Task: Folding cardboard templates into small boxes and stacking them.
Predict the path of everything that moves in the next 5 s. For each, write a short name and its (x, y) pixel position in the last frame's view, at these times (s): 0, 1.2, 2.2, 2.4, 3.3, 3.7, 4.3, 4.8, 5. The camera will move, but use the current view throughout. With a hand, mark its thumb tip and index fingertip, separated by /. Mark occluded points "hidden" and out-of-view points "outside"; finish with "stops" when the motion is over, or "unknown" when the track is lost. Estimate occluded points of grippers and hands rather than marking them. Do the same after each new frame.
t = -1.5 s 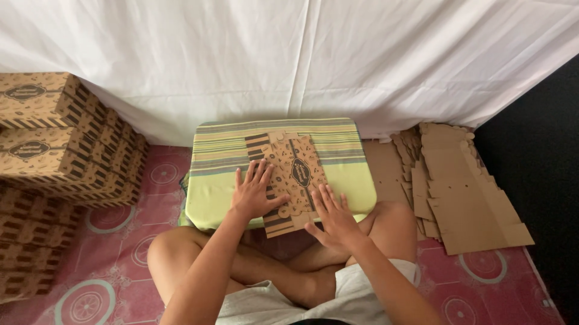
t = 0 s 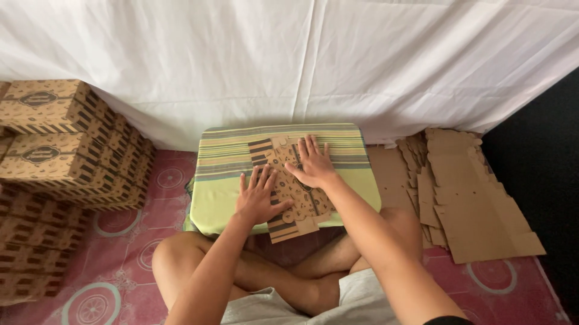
left hand: (295, 203)/(276, 172) (281, 196)/(274, 174) (275, 192)/(274, 172) (274, 192)/(275, 173) (275, 194)/(273, 173) (276, 190)/(271, 175) (275, 189)/(271, 175) (275, 189)/(271, 174) (271, 185)/(269, 172)
right hand: (282, 164)/(299, 141) (260, 185)/(269, 159) (254, 172)/(266, 151) (259, 191)/(272, 165) (254, 178)/(267, 154) (265, 250)/(279, 199) (282, 162)/(298, 142) (305, 226)/(317, 195) (317, 228)/(328, 198)

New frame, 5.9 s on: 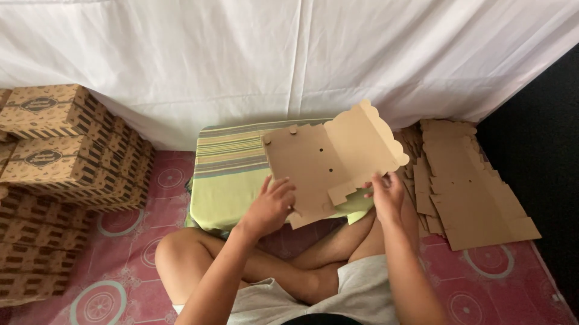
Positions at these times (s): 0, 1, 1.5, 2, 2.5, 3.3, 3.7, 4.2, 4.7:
printed cardboard box template: (330, 162) (318, 159) stops
left hand: (289, 211)/(291, 204) (285, 194)/(266, 174) (287, 191)/(275, 177) (285, 190)/(279, 184) (260, 188)/(261, 178) (257, 186)/(260, 179) (261, 188)/(259, 179) (258, 186)/(259, 179) (254, 181)/(260, 179)
right hand: (373, 175)/(380, 175) (298, 212)/(306, 180) (315, 207)/(332, 186) (300, 202)/(326, 175) (278, 205)/(310, 171) (242, 235)/(264, 188) (261, 256)/(263, 214) (282, 189)/(313, 163) (246, 222)/(274, 181)

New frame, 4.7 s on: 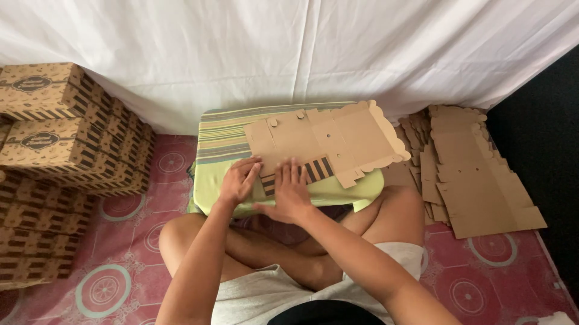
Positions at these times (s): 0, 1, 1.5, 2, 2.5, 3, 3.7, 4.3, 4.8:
printed cardboard box template: (324, 147) (323, 147) (325, 146) (325, 147) (324, 147) (325, 147) (314, 147) stops
left hand: (258, 167)/(264, 165) (257, 166)/(263, 164) (258, 165)/(263, 165) (265, 176)/(263, 164) (257, 166)/(263, 164) (262, 167)/(262, 163) (266, 167)/(256, 153) (298, 169)/(291, 150) (299, 167)/(292, 149)
right hand: (251, 209)/(279, 167) (278, 182)/(309, 153) (243, 227)/(261, 180) (305, 172)/(335, 146) (263, 196)/(297, 161) (240, 239)/(245, 198) (300, 227)/(303, 205) (289, 202)/(311, 168) (285, 205)/(312, 162)

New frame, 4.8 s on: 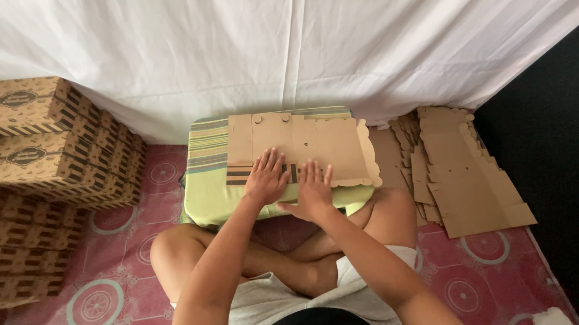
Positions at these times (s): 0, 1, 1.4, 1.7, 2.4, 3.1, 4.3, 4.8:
right hand: (277, 211)/(302, 168) (287, 212)/(301, 168) (287, 212)/(305, 170) (289, 215)/(305, 173) (294, 209)/(310, 171) (288, 216)/(307, 173) (288, 210)/(304, 170) (284, 221)/(304, 178)

